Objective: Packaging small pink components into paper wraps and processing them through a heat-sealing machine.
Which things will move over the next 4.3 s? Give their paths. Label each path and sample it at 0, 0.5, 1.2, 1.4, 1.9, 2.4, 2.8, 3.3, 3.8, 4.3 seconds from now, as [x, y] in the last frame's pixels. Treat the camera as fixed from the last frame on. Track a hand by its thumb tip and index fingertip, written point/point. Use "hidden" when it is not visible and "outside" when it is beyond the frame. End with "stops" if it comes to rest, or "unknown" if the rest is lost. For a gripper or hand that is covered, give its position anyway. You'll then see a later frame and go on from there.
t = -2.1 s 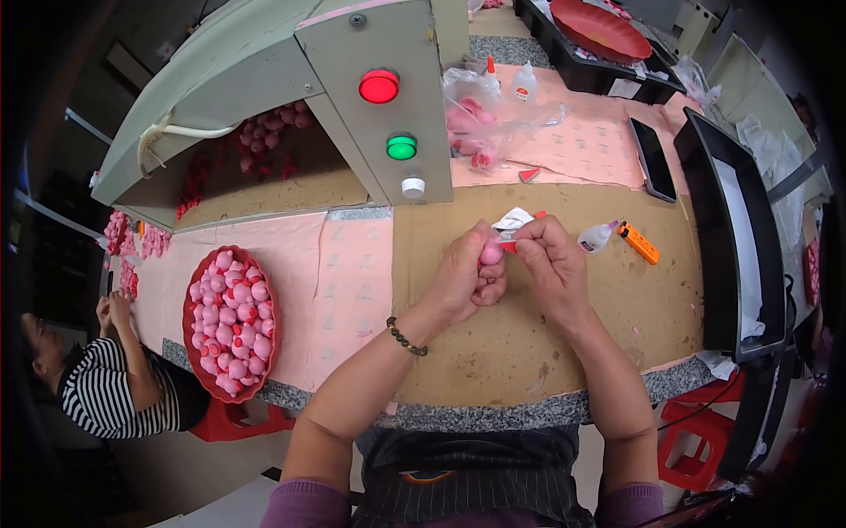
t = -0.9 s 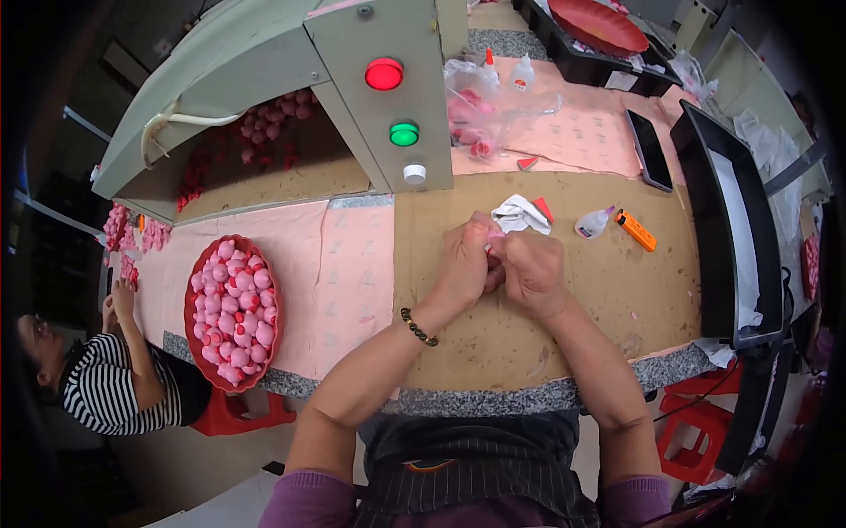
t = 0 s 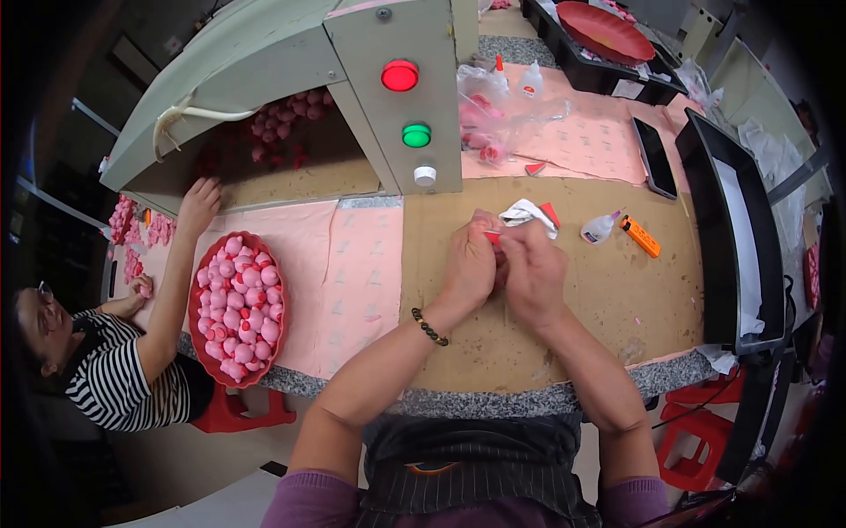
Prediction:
pink toy figure with red cap: [493, 242] [493, 243] [458, 225] [461, 215] [487, 225] [493, 218] [497, 213] [505, 221] [507, 226] [505, 231]
small blade with red grip: [494, 238] [503, 232] [515, 224] [514, 225] [497, 239] [512, 227] [523, 217] [521, 222] hidden hidden
left hand: [478, 210]/[498, 236] [472, 203]/[496, 233] [452, 193]/[467, 229] [450, 190]/[471, 210] [473, 203]/[497, 206] [477, 206]/[499, 196] [483, 209]/[500, 191] [503, 229]/[509, 202] [512, 243]/[513, 211] [515, 246]/[514, 219]
right hand: [510, 232]/[512, 239] [508, 238]/[506, 244] [528, 219]/[527, 226] [525, 219]/[524, 223] [503, 240]/[496, 207] [498, 258]/[486, 240] [534, 219]/[527, 208] [525, 220]/[520, 210] [520, 226]/[517, 208] [519, 229]/[519, 223]

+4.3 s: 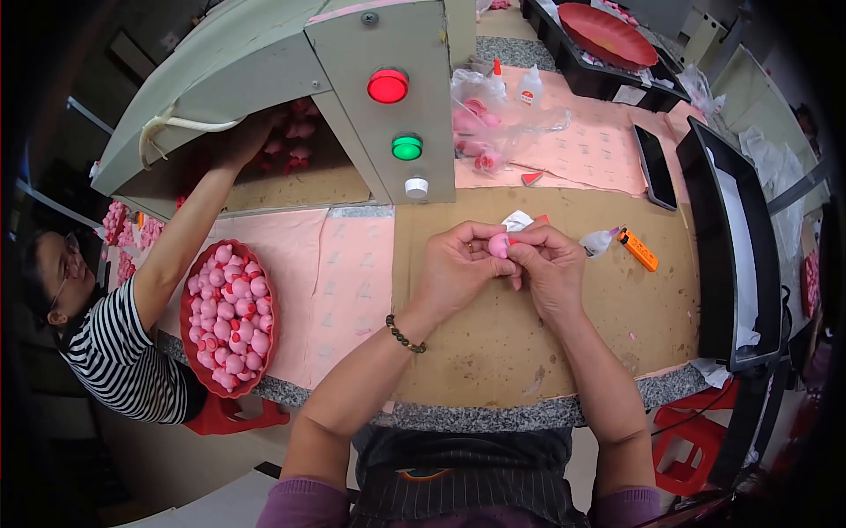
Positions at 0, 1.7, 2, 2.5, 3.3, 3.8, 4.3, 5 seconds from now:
pink toy figure with red cap: [500, 246] [315, 271] [253, 290] hidden hidden hidden hidden hidden
pink toy figure with red cap: hidden hidden hidden hidden [401, 225] [475, 234] [485, 255] [478, 264]
small blade with red grip: hidden [514, 232] [519, 228] [515, 232] [498, 240] [501, 246] hidden hidden
left hand: [510, 261]/[509, 232] [323, 273]/[316, 259] [275, 312]/[258, 294] [317, 172]/[307, 162] [409, 242]/[398, 205] [461, 241]/[473, 216] [459, 240]/[489, 247] [489, 278]/[491, 240]
right hand: [514, 243]/[514, 237] [525, 228]/[525, 231] [527, 228]/[526, 229] [522, 230]/[516, 229] [510, 241]/[505, 236] [492, 269]/[496, 223] [486, 277]/[488, 241] [485, 279]/[492, 256]

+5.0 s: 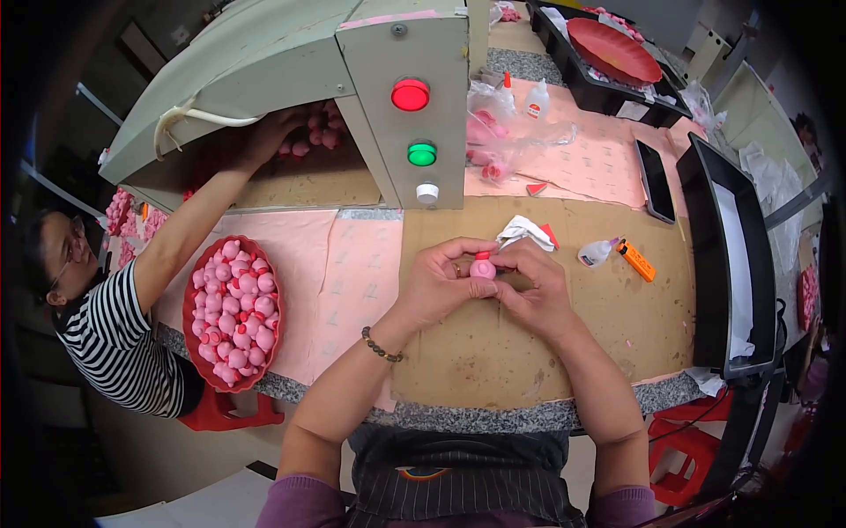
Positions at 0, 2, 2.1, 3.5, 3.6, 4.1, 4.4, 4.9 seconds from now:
pink toy figure with red cap: [482, 268] [477, 267] [479, 269] [487, 265] [492, 261] [481, 261] [480, 272] [499, 279]
small blade with red grip: hidden [491, 271] [486, 273] hidden hidden [510, 256] [507, 271] [503, 284]
left hand: [492, 281]/[496, 245] [493, 279]/[494, 250] [495, 281]/[497, 253] [494, 278]/[497, 252] [495, 274]/[499, 247] [492, 274]/[487, 257] [493, 278]/[490, 262] [500, 290]/[503, 245]
right hand: [488, 282]/[496, 260] [502, 273]/[499, 266] [498, 276]/[495, 270] [507, 263]/[503, 267] [518, 256]/[517, 259] [522, 241]/[516, 249] [511, 258]/[506, 265] [503, 261]/[508, 260]

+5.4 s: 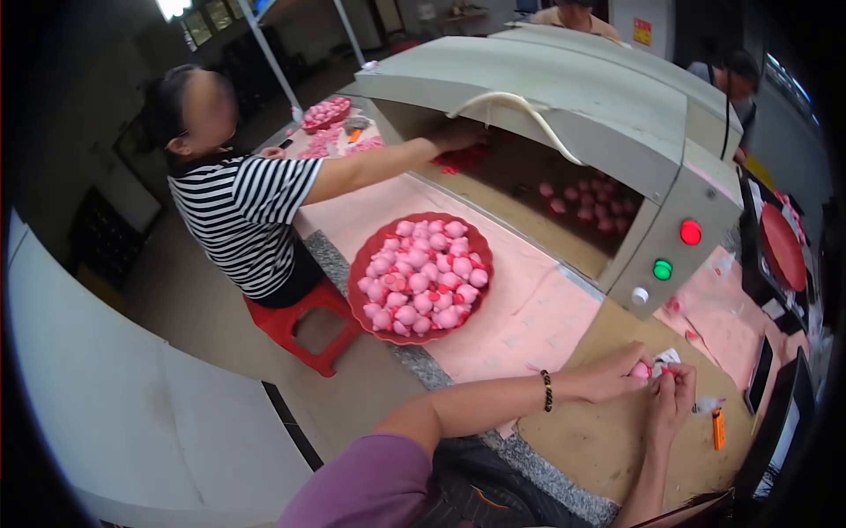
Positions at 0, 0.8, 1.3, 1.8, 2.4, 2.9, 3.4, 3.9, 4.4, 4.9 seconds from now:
pink toy figure with red cap: [641, 371] hidden hidden [629, 367] [628, 366] [634, 365] [634, 372] [631, 362] [619, 365] [626, 357]
small blade with red grip: [665, 372] hidden hidden [639, 371] [645, 368] [647, 365] [657, 371] [647, 385] stops
small glue bottle with purple nozzle: [706, 405] [706, 405] [706, 405] [706, 405] [706, 405] [706, 405] [706, 405] [703, 393] [692, 402] [667, 383]
left hand: [641, 377]/[647, 359] [646, 358]/[642, 360] [643, 357]/[639, 370] [634, 348]/[649, 353] [633, 346]/[648, 356] [637, 347]/[649, 358] [637, 378]/[645, 363] [633, 376]/[643, 357] [623, 379]/[634, 356] [628, 369]/[641, 352]
right hand: [671, 372]/[668, 370] [660, 365]/[660, 374] [651, 376]/[651, 383] [644, 373]/[644, 376] [649, 371]/[649, 374] [648, 373]/[651, 370] [638, 385]/[656, 363] [694, 404]/[723, 392] [681, 396]/[686, 394] [651, 386]/[657, 375]

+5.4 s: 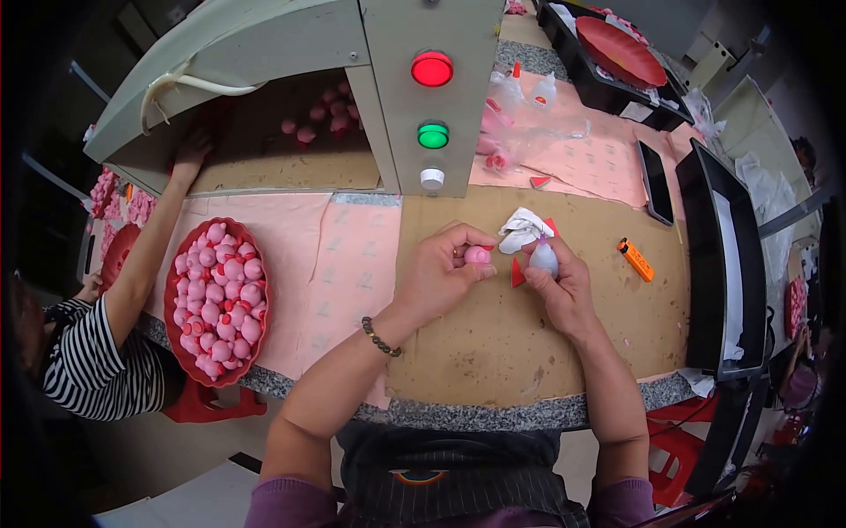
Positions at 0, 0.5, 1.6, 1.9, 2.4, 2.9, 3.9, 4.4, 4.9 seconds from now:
pink toy figure with red cap: [477, 256] [482, 284] [486, 258] [503, 281] [496, 272] [500, 273] [494, 284] [503, 290] [501, 283]
small blade with red grip: [517, 273] [517, 273] [518, 275] [518, 275] [524, 257] [539, 262] hidden hidden [521, 262]
small glue bottle with purple nozzle: [543, 259] [585, 228] [601, 221] stops
left hand: [489, 270]/[494, 248] [490, 289]/[495, 259] [482, 262]/[492, 235] [504, 286]/[513, 257] [498, 278]/[507, 256] [492, 268]/[507, 254] [494, 271]/[505, 271] [497, 279]/[507, 279] [493, 273]/[505, 273]
right hand: [526, 271]/[526, 254] [578, 233]/[594, 221] [525, 274]/[529, 266] [520, 278]/[517, 276] [534, 258]/[532, 258] [543, 265]/[540, 264] [511, 274]/[521, 277] [521, 268]/[529, 268] [523, 269]/[531, 270]

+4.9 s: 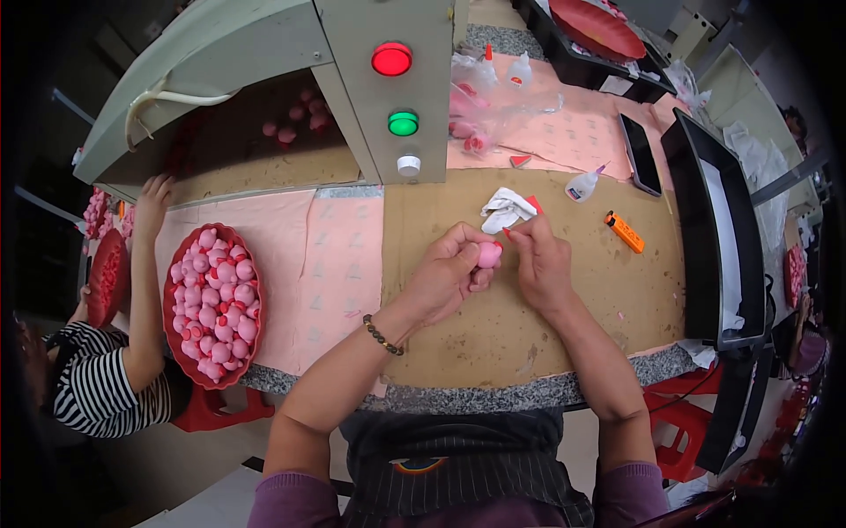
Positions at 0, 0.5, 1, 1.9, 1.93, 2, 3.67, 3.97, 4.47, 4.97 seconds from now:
pink toy figure with red cap: [488, 253] [484, 246] [475, 242] [481, 249] [482, 249] [482, 248] [482, 251] [479, 251] [470, 244] [464, 233]
small blade with red grip: [506, 231] [504, 234] [502, 236] [517, 220] [517, 220] [517, 221] [506, 229] [507, 240] [509, 230] [518, 217]
left hand: [479, 244]/[491, 243] [470, 235]/[489, 230] [467, 239]/[490, 216] [491, 268]/[487, 233] [491, 269]/[487, 232] [491, 269]/[487, 231] [492, 270]/[487, 236] [491, 270]/[485, 236] [478, 257]/[474, 229] [453, 223]/[470, 213]
right hand: [508, 238]/[517, 239] [510, 233]/[515, 235] [521, 235]/[503, 234] [524, 223]/[522, 219] [524, 224]/[522, 220] [523, 225]/[522, 222] [519, 229]/[515, 227] [518, 238]/[514, 233] [516, 238]/[512, 234] [529, 220]/[524, 213]

